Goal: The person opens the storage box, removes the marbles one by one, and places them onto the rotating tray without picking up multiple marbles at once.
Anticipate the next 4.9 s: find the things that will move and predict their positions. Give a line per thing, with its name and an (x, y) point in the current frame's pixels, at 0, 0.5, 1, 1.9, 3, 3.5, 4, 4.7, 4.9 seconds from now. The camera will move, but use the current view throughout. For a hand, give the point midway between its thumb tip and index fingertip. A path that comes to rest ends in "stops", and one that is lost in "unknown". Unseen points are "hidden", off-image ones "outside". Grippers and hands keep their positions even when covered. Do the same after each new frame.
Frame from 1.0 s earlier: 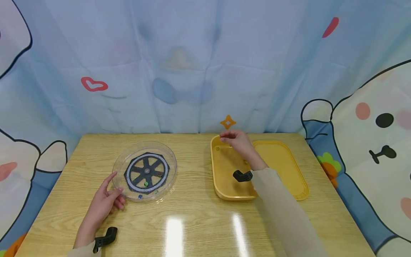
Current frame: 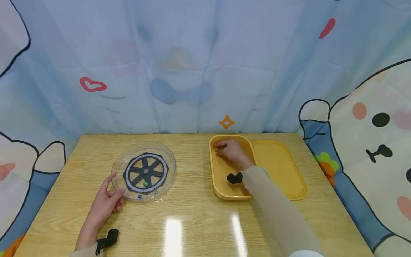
yellow-green glass marble: (216, 150) (217, 152) (217, 153) (220, 153) (169, 163) (162, 180) stops
right hand: (226, 149) (226, 150) (227, 151) (229, 146) (182, 163) (177, 167) (202, 150) (241, 144) (242, 147)

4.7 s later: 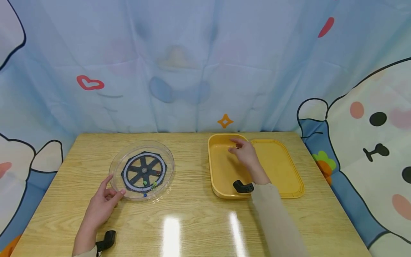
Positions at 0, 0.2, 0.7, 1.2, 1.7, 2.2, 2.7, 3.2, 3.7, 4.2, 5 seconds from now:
blue glass marble: (237, 148) (236, 148) (234, 148) (227, 150) (219, 151) (211, 152) (211, 153) (211, 155) (211, 152) (211, 150) (190, 151)
right hand: (239, 143) (241, 146) (241, 148) (228, 152) (222, 155) (223, 152) (221, 153) (222, 154) (222, 155) (222, 150) (202, 152)

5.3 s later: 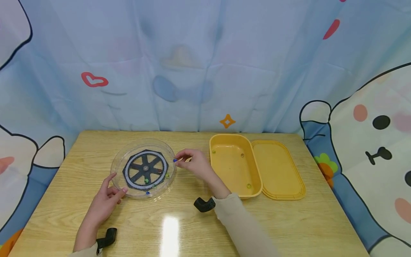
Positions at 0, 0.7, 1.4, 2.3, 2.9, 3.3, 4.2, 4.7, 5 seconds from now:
blue glass marble: (175, 161) (142, 193) stops
yellowish glass marble: (214, 151) (214, 151) (214, 151) (214, 151) (216, 152) (216, 152) (194, 150) (191, 152) (189, 152)
right hand: (188, 160) (181, 166) (205, 150) (228, 147) (225, 151) (225, 151) (205, 148) (201, 151) (200, 151)

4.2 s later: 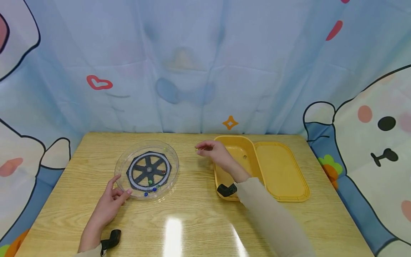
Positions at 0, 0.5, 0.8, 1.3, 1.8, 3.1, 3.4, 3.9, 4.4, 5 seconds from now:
yellowish glass marble: (197, 151) (193, 153) (192, 153) (189, 153) (178, 159) (163, 185) stops
brownish glass marble: (221, 183) (221, 183) (221, 183) (221, 183) (221, 183) (221, 183) (221, 183) (221, 183) (217, 172) (221, 167)
right hand: (208, 149) (204, 152) (203, 152) (201, 153) (190, 158) (226, 156) (229, 163) (229, 171) (229, 171) (231, 165)

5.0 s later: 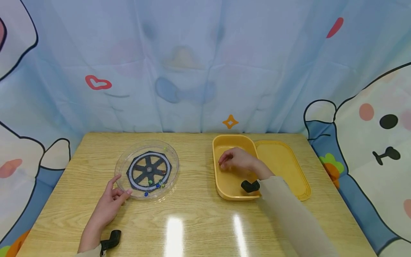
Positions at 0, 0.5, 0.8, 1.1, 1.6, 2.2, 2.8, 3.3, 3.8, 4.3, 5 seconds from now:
brownish glass marble: (221, 167) (215, 157) (202, 155) (178, 161) (164, 165) (163, 172) stops
amber glass marble: (245, 156) (245, 156) (245, 156) (245, 156) (245, 156) (245, 156) hidden hidden hidden hidden (218, 163)
right hand: (231, 164) (226, 157) (213, 156) (190, 162) (178, 165) (184, 159) (229, 145) (240, 148) (237, 151) (227, 161) (228, 161)

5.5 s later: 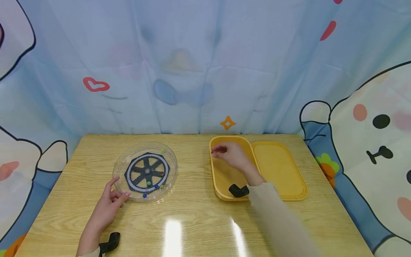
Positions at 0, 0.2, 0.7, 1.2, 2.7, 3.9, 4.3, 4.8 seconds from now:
amber glass marble: (213, 153) (202, 155) (171, 168) (162, 173) (160, 179) stops
light green glass marble: (247, 175) (247, 175) (247, 175) (247, 175) hidden (242, 194) (232, 191) (220, 187)
right hand: (222, 153) (213, 155) (183, 167) (175, 172) (242, 166) (240, 173) (238, 165) (231, 164)

